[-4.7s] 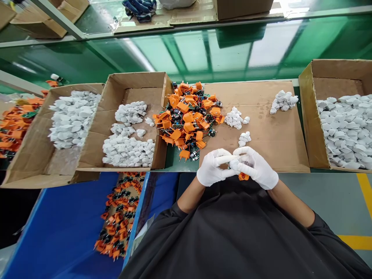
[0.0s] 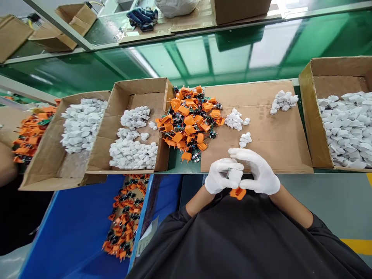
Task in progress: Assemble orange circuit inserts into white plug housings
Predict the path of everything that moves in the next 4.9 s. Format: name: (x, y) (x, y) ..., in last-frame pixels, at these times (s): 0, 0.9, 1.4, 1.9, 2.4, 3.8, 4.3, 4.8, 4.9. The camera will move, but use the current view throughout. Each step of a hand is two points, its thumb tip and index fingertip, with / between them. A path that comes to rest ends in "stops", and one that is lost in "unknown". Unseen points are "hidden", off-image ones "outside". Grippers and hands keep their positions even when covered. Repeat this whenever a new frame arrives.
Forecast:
orange plug insert with white housing: (237, 187) (241, 189) (242, 183) (245, 180) (243, 178) (249, 171) (247, 179) stops
left hand: (237, 188)/(242, 171) (247, 194)/(245, 173) (248, 186)/(243, 164) (247, 178)/(241, 165) (243, 172)/(242, 165) (242, 173)/(244, 167) (241, 176)/(241, 166) (243, 178)/(240, 163) (243, 177)/(240, 163)
right hand: (239, 185)/(234, 158) (236, 180)/(236, 180) (239, 169)/(235, 175) (239, 177)/(239, 177) (236, 176)/(231, 163) (237, 179)/(235, 162) (240, 171)/(234, 166) (238, 174)/(240, 164) (239, 173)/(240, 164)

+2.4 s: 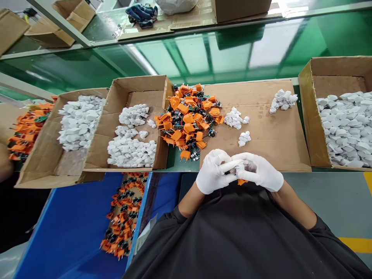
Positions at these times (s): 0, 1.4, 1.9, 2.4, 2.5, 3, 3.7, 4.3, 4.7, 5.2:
orange plug insert with white housing: (242, 177) (248, 169) (246, 177) (244, 176) (243, 176) (246, 176) (238, 175) (245, 179) (244, 175) (244, 175)
left hand: (242, 171)/(241, 163) (241, 172)/(243, 165) (240, 175)/(240, 164) (242, 176)/(239, 161) (242, 175)/(239, 161) (243, 179)/(244, 161) (235, 170)/(235, 159) (247, 176)/(240, 169) (244, 171)/(245, 161) (245, 172)/(244, 163)
right hand: (235, 174)/(230, 161) (236, 177)/(234, 160) (239, 169)/(233, 164) (237, 172)/(239, 162) (238, 171)/(239, 163) (241, 164)/(238, 163) (236, 166)/(235, 155) (244, 166)/(239, 160) (239, 174)/(234, 155) (239, 161)/(230, 154)

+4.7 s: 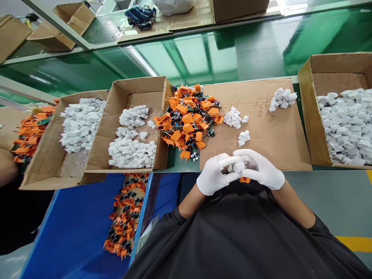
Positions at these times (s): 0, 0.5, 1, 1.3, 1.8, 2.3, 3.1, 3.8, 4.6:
orange plug insert with white housing: (243, 174) (243, 175) (242, 182) (243, 182) (247, 169) (250, 172) (250, 169) (238, 174) (231, 171)
left hand: (243, 171)/(244, 161) (244, 172)/(244, 163) (243, 174)/(240, 171) (241, 181)/(244, 169) (241, 171)/(243, 157) (243, 168)/(245, 158) (239, 169)/(236, 160) (242, 169)/(234, 162) (233, 156)/(236, 168)
right hand: (238, 173)/(234, 155) (238, 161)/(229, 154) (235, 176)/(227, 159) (235, 180)/(228, 159) (234, 172)/(229, 165) (233, 173)/(229, 166) (235, 170)/(230, 161) (240, 159)/(234, 157) (233, 163)/(229, 153)

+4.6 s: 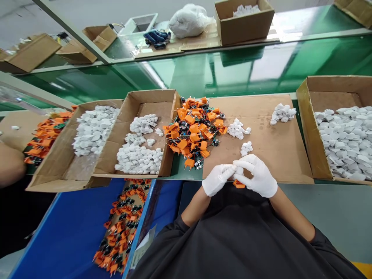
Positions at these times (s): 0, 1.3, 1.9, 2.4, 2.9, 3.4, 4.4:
orange plug insert with white housing: (239, 181) hidden (222, 86) stops
white plug housing: hidden hidden hidden hidden (274, 123) (270, 133) (272, 136)
left hand: (237, 166)/(238, 178) (233, 159)/(240, 157) (234, 160)/(238, 158) (235, 160)/(238, 157) (235, 160)/(240, 158) (223, 135)/(223, 124) (225, 160)/(225, 152)

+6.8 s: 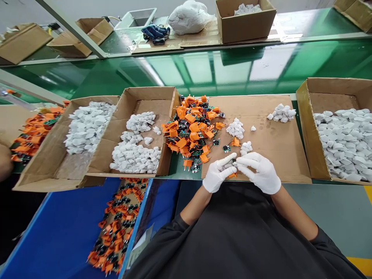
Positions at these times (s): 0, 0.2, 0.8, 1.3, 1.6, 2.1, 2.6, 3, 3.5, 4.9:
orange plug insert with circuit board: (233, 173) (233, 174) (235, 161) (236, 164) (236, 164) (238, 173) (236, 179) (236, 185) (238, 187) (240, 184)
white plug housing: hidden hidden hidden hidden hidden hidden (239, 163) (236, 167) (236, 170) (239, 175)
left hand: (237, 169)/(235, 154) (236, 169)/(235, 154) (228, 161)/(231, 146) (228, 163)/(229, 150) (225, 162)/(228, 149) (233, 165)/(238, 151) (236, 170)/(240, 154) (237, 175)/(238, 164) (242, 182)/(238, 162) (240, 179)/(241, 168)
right hand: (239, 166)/(234, 162) (237, 166)/(230, 163) (231, 165)/(231, 152) (231, 167)/(230, 156) (232, 168)/(230, 158) (234, 163)/(236, 162) (234, 169)/(233, 159) (237, 167)/(234, 165) (239, 170)/(239, 167) (240, 176)/(236, 166)

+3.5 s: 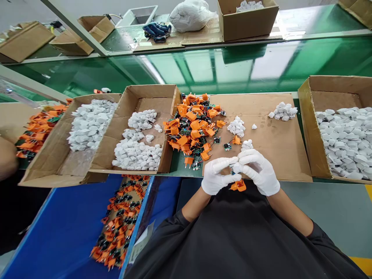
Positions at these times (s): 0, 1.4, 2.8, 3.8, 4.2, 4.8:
orange plug insert with circuit board: (238, 184) (241, 182) (245, 171) (246, 181) stops
left hand: (242, 179)/(239, 159) (241, 177)/(242, 166) (237, 169)/(236, 163) (243, 177)/(239, 165) (242, 177)/(243, 167) (247, 179)/(246, 157)
right hand: (240, 167)/(239, 164) (241, 173)/(236, 164) (235, 177)/(233, 160) (243, 173)/(237, 162) (242, 174)/(241, 165) (244, 159)/(242, 159)

